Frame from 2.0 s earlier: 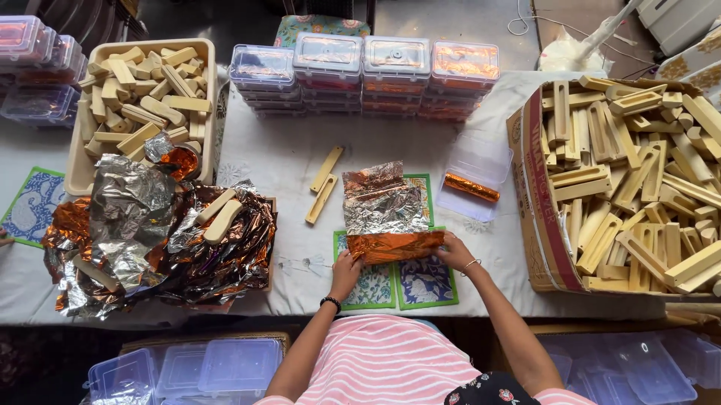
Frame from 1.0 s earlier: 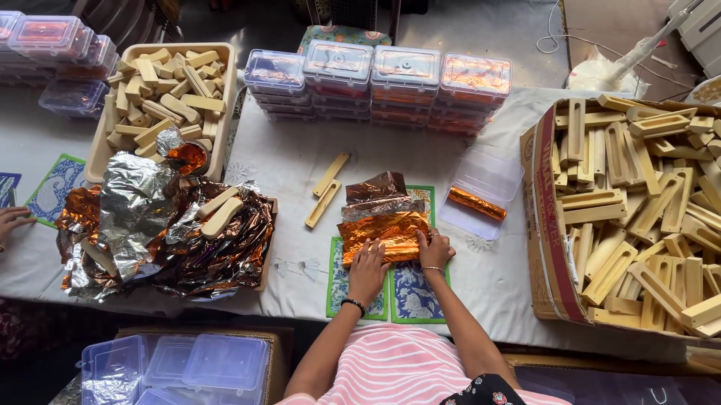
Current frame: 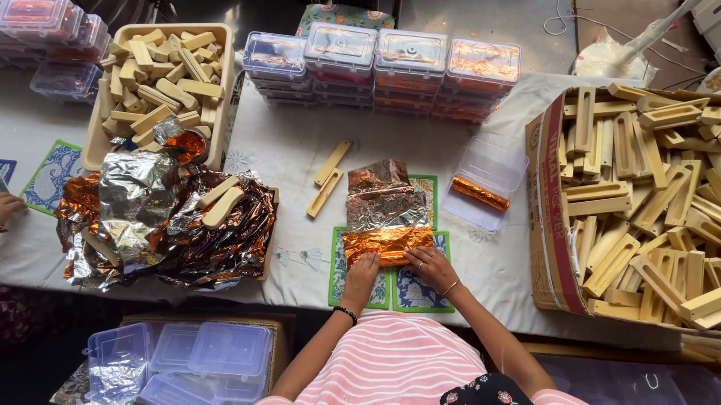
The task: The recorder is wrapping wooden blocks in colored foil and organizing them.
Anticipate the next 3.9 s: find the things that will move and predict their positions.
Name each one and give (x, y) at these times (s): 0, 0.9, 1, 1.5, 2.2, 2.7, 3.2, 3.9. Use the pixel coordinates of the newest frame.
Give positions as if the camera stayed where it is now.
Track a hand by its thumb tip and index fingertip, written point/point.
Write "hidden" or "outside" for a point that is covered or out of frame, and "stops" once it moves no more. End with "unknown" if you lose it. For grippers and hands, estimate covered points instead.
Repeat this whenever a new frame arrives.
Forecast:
orange and silver foil wrap: (389, 236) (389, 250) (389, 252) (389, 259) (383, 254) (398, 266) stops
left hand: (372, 271)/(378, 253) (370, 286)/(369, 271) (369, 288)/(369, 273) (364, 292)/(365, 275) (360, 277)/(356, 275) (374, 271)/(388, 244) (388, 262)/(394, 239) (365, 261)/(363, 238)
right hand: (413, 264)/(404, 252) (417, 283)/(414, 273) (419, 285)/(414, 273) (421, 288)/(418, 272) (414, 280)/(396, 263) (426, 256)/(410, 254) (427, 255)/(413, 255) (420, 251)/(418, 254)

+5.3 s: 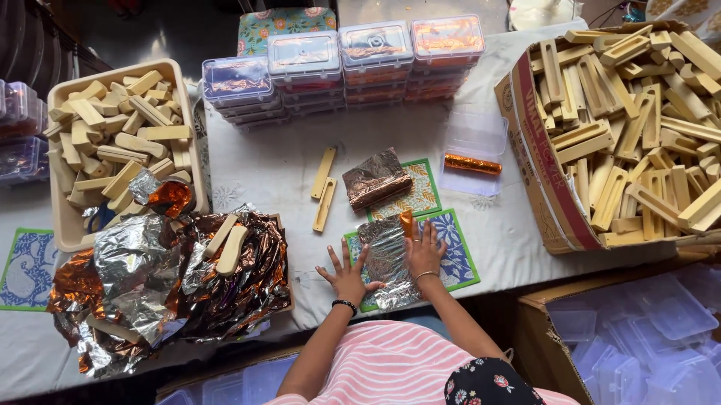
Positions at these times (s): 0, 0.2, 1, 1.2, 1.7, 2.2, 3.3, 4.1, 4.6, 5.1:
orange and silver foil wrap: (397, 259) (396, 261) (375, 263) (363, 270) (357, 288) (378, 265) (427, 261) (426, 268) (399, 270) (392, 271)
left hand: (387, 289)/(367, 244) (380, 291)/(366, 246) (368, 305)/(347, 264) (348, 314)/(336, 298) (365, 294)/(358, 276) (377, 293)/(376, 265) (417, 283)/(423, 251) (448, 278)/(401, 215) (422, 265)/(366, 218) (403, 265)/(368, 233)
right hand: (407, 241)/(414, 218) (378, 253)/(387, 228) (357, 271)/(382, 238) (343, 276)/(356, 246) (359, 287)/(374, 244) (398, 251)/(397, 235) (447, 244)/(437, 233) (437, 238)/(426, 218) (395, 239)/(389, 215) (394, 240)/(389, 217)

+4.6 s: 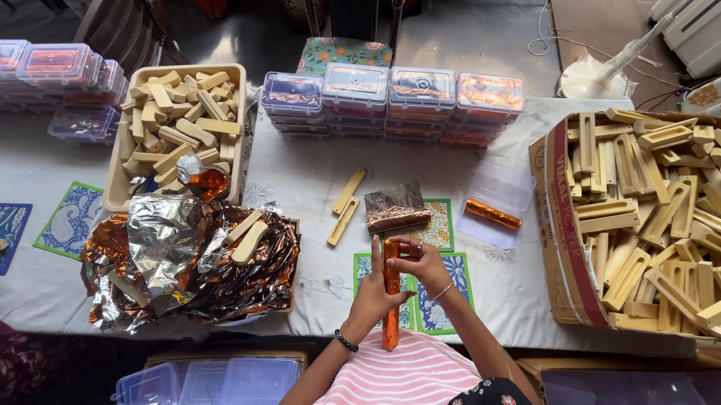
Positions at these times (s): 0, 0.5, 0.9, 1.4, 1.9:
orange and silver foil wrap: (391, 292) (385, 292) (376, 295) (358, 259) (368, 255)
left hand: (414, 293)/(371, 237) (397, 289)/(370, 251) (391, 281)/(365, 235) (356, 232)/(343, 222) (371, 235)/(360, 232)
right hand: (393, 262)/(393, 239) (393, 263)/(393, 241) (380, 266)/(382, 245) (390, 286)/(384, 272) (380, 271)/(386, 250)

